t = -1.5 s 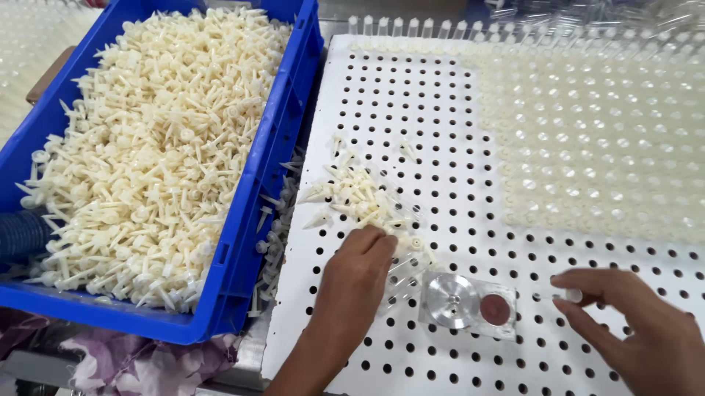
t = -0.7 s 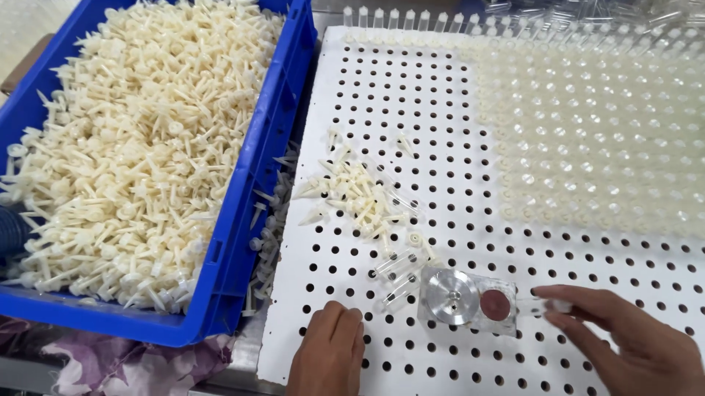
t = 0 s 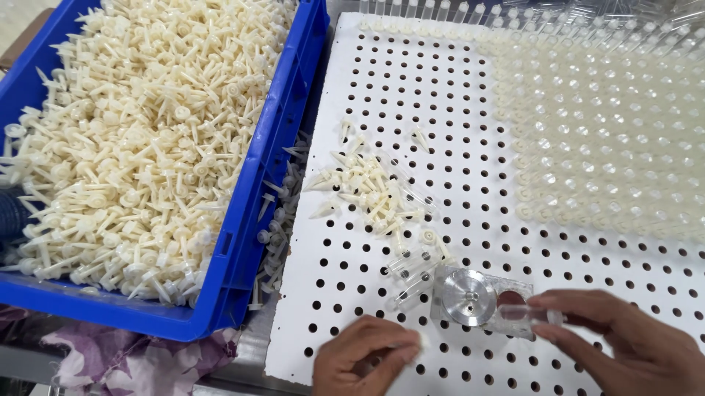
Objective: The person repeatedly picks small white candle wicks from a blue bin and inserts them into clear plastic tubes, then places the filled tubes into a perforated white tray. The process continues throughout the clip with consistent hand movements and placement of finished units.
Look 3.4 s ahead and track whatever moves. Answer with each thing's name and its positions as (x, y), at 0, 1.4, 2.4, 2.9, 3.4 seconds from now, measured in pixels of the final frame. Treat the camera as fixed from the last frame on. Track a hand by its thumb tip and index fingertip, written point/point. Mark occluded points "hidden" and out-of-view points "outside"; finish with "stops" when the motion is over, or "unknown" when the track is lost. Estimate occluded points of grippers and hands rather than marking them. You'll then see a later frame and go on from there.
clear plastic tube: (530, 315) (530, 93) (518, 271) (509, 294) (509, 295)
white candle wick: (412, 344) hidden (486, 289) (479, 306) (479, 308)
left hand: (408, 348)/(411, 337) (395, 311)/(381, 267) (464, 302)/(469, 274) (480, 320)/(495, 308) (482, 331)/(495, 311)
right hand: (545, 326)/(546, 307) (528, 104)/(534, 97) (568, 271)/(548, 251) (549, 305)/(527, 277) (547, 306)/(530, 278)

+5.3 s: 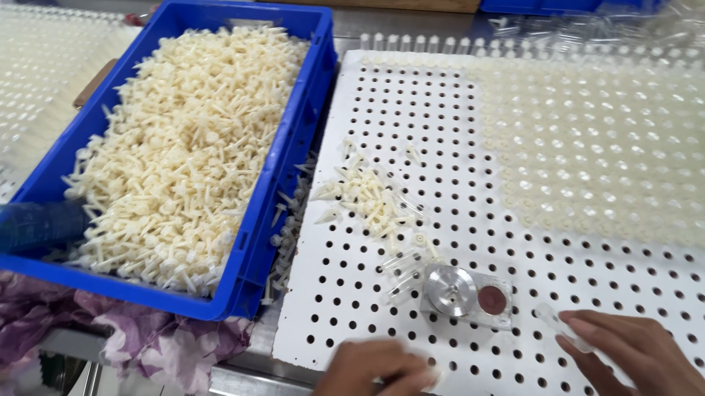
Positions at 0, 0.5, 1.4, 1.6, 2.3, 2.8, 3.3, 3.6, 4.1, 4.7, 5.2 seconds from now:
clear plastic tube: (562, 327) (551, 320) (533, 307) (522, 309) (523, 316) (491, 334) (486, 321) (536, 210) hidden hidden hidden
white candle wick: hidden hidden hidden hidden (360, 292) (450, 333) (455, 319) (516, 213) hidden hidden hidden
clear plastic tube: hidden hidden hidden (413, 208) (413, 208) (413, 208) (413, 208) (413, 208) (416, 206) (573, 293) (526, 303)

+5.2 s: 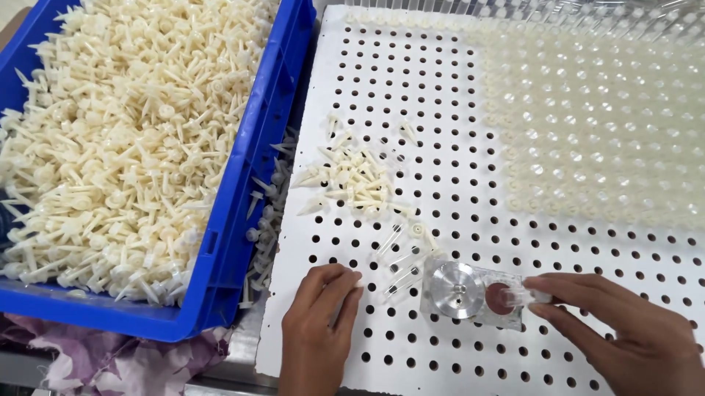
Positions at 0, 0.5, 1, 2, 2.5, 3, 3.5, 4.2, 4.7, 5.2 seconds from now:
clear plastic tube: (527, 297) (519, 301) (508, 340) (518, 110) (508, 96) (504, 93) (509, 89) (489, 327) (514, 301) hidden
white candle wick: (359, 282) (375, 309) (463, 347) hidden hidden hidden hidden (460, 337) (423, 321) (267, 273)
left hand: (358, 292)/(354, 275) (381, 313)/(380, 298) (447, 343)/(454, 334) (344, 301)/(336, 268) (354, 310)/(346, 282) (358, 314)/(352, 293) (356, 309)/(350, 285) (448, 348)/(444, 330) (407, 333)/(414, 320) (260, 275)/(271, 279)
right hand: (548, 307)/(544, 287) (535, 315)/(533, 292) (538, 347)/(535, 323) (527, 125)/(526, 110) (518, 103)/(516, 94) (510, 103)/(511, 92) (519, 99)/(519, 88) (494, 335)/(485, 314) (521, 302)/(510, 292) unknown

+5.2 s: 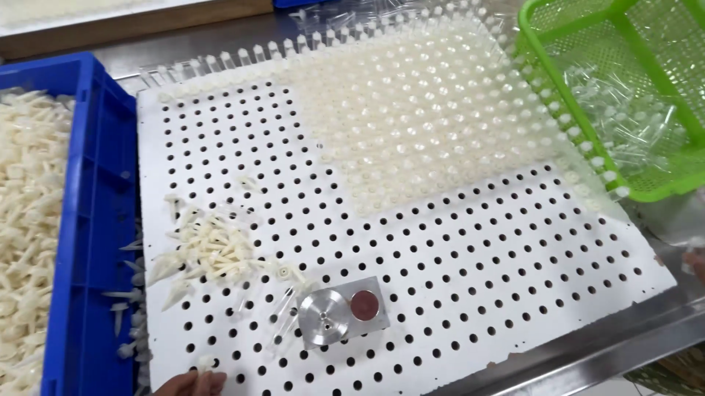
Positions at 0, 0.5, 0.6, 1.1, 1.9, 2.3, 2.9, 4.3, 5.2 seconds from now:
white candle wick: (205, 365) (212, 357) (211, 358) (215, 355) (225, 354) (248, 359) (327, 365) hidden hidden
clear plastic tube: (249, 295) (249, 295) (249, 295) (229, 301) (394, 292) (398, 292) (373, 337) hidden hidden
clear plastic tube: (282, 305) (282, 305) (282, 305) (282, 305) (282, 305) (282, 305) (282, 305) (259, 311) (390, 285)
left hand: (198, 371)/(212, 369) (208, 367)/(201, 355) (209, 369)/(202, 359) (213, 365)/(206, 355) (223, 364)/(216, 350) (247, 373)/(243, 358) (321, 375)/(315, 365) (159, 335)/(146, 314) (224, 381)/(218, 358)

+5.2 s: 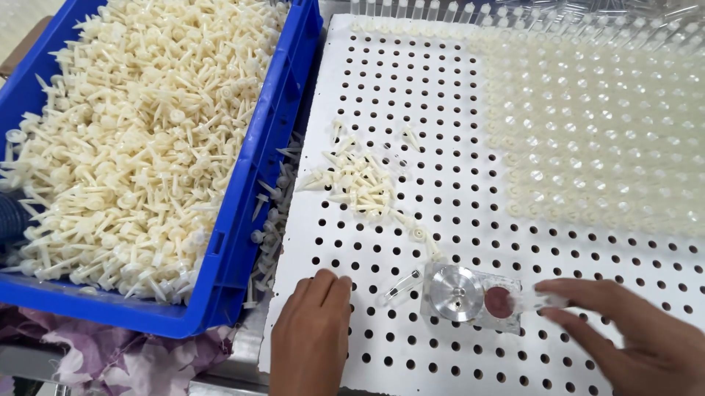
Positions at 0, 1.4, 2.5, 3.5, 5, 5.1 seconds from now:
clear plastic tube: (538, 300) (480, 323) (519, 140) hidden hidden hidden
white candle wick: hidden (450, 327) (505, 151) hidden hidden hidden
clear plastic tube: hidden hidden hidden (548, 240) (489, 331) (486, 327)
white candle wick: hidden hidden (309, 176) (313, 182) (448, 337) (451, 331)
left hand: (342, 308)/(345, 286) (441, 336)/(440, 326) (356, 260)/(353, 238) (308, 185)/(307, 184) (434, 339)/(439, 328) (437, 341)/(440, 328)
right hand: (553, 307)/(550, 284) (499, 314)/(498, 316) (525, 151)/(533, 141) (539, 254)/(543, 231) (513, 339)/(514, 317) (508, 332)/(511, 316)

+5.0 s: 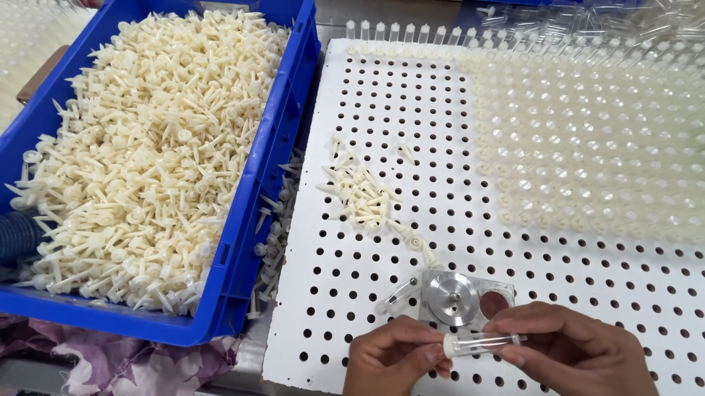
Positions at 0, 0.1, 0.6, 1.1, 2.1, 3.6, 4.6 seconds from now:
clear plastic tube: (488, 342) (485, 339) (518, 194) (505, 168) hidden hidden hidden
white candle wick: (447, 346) (451, 342) (502, 199) (491, 175) hidden hidden hidden
clear plastic tube: (400, 293) (400, 293) (400, 293) (400, 293) (400, 293) (514, 304) (484, 334)
white candle wick: hidden hidden hidden hidden hidden (383, 295) (454, 336)
left hand: (434, 350)/(439, 338) (437, 351)/(439, 338) (386, 310)/(375, 275) (366, 300)/(361, 273) (326, 288)/(321, 264) (384, 316)/(385, 305) (441, 340)/(443, 331)
right hand: (512, 349)/(512, 327) (508, 342)/(510, 327) (528, 213)/(529, 194) (517, 178)/(517, 165) (463, 219)/(456, 202) (528, 321)/(524, 291) (502, 329)/(499, 327)

